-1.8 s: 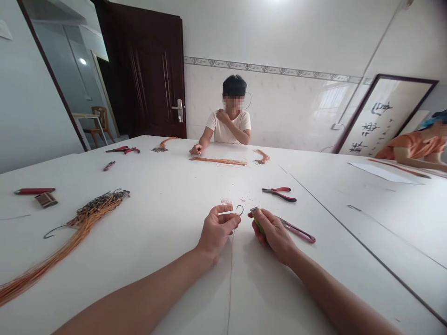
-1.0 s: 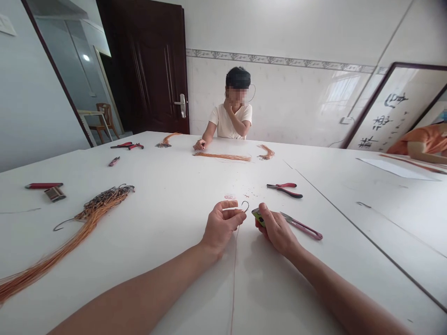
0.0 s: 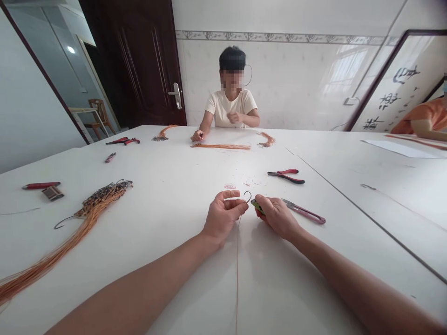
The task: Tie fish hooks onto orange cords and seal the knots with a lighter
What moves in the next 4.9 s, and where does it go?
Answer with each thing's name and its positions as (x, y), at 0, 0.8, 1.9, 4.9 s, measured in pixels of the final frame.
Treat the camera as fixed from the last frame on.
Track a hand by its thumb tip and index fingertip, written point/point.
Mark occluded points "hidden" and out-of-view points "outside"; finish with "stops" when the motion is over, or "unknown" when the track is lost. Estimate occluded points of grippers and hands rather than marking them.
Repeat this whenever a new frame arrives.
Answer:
fish hook on orange cord: (247, 199) (245, 198) (249, 201) (383, 165)
right hand: (257, 198)/(264, 216) (257, 204)/(260, 207) (257, 199)/(257, 207) (359, 176)/(359, 178)

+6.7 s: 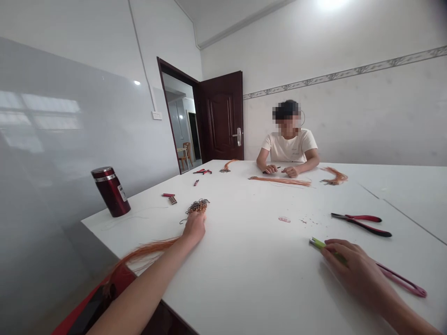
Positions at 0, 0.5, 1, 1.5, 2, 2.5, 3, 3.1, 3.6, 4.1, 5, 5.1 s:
fish hook on orange cord: hidden hidden hidden hidden hidden hidden (223, 199) (236, 201) (322, 224) (319, 230) (325, 233) (328, 233)
bundle of orange cords with hooks: (194, 216) (213, 236) (212, 233) (216, 225) stops
left hand: (207, 221)/(206, 219) (211, 230)/(217, 224) (209, 220)/(218, 212) (207, 216)/(205, 214) (217, 213)/(213, 212) (216, 214)/(214, 214) (227, 200)/(227, 190) (241, 198)/(241, 187) (329, 221)/(327, 209) (323, 229)/(320, 219) (327, 242)/(313, 226) (327, 241)/(314, 227)
right hand: (322, 251)/(322, 250) (323, 255)/(321, 257) (325, 254)/(324, 258) (325, 253)/(324, 258) (325, 251)/(324, 257) (325, 251)/(324, 257) (324, 248)/(322, 253) (323, 245)/(320, 248) (323, 234)/(317, 235) (320, 235)/(317, 241) (329, 244)/(325, 243) (329, 243)/(326, 245)

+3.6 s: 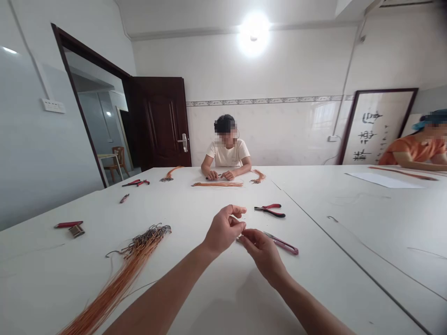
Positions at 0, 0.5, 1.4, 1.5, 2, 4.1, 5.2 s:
fish hook on orange cord: (241, 227) (241, 233) (246, 234) (247, 234) (245, 227) (231, 204) (254, 221)
left hand: (245, 223)/(244, 213) (243, 231)/(241, 223) (245, 243)/(238, 230) (245, 242)/(238, 231) (245, 233)/(239, 226) (228, 212)/(222, 201) (252, 229)/(247, 222)
right hand: (242, 237)/(240, 238) (241, 238)/(240, 244) (249, 243)/(248, 242) (248, 242)/(248, 244) (249, 235)/(246, 233) unknown

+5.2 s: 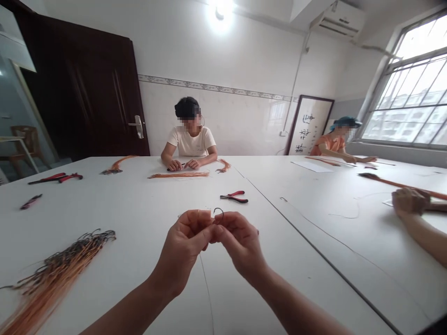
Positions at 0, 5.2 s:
right hand: (220, 226)/(216, 221) (121, 178)/(125, 178)

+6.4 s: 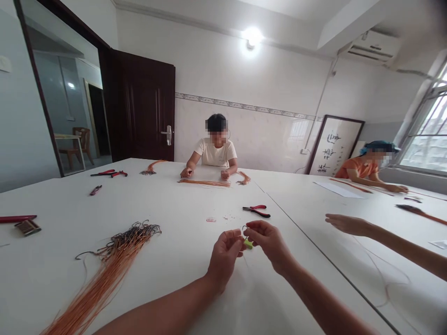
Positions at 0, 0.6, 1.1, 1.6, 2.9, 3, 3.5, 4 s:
right hand: (247, 230)/(247, 228) (249, 236)/(246, 229) (251, 237)/(247, 228) (251, 236)/(250, 226) (251, 241)/(250, 247) (251, 241)/(248, 245) (249, 237)/(248, 246) (251, 234)/(249, 240)

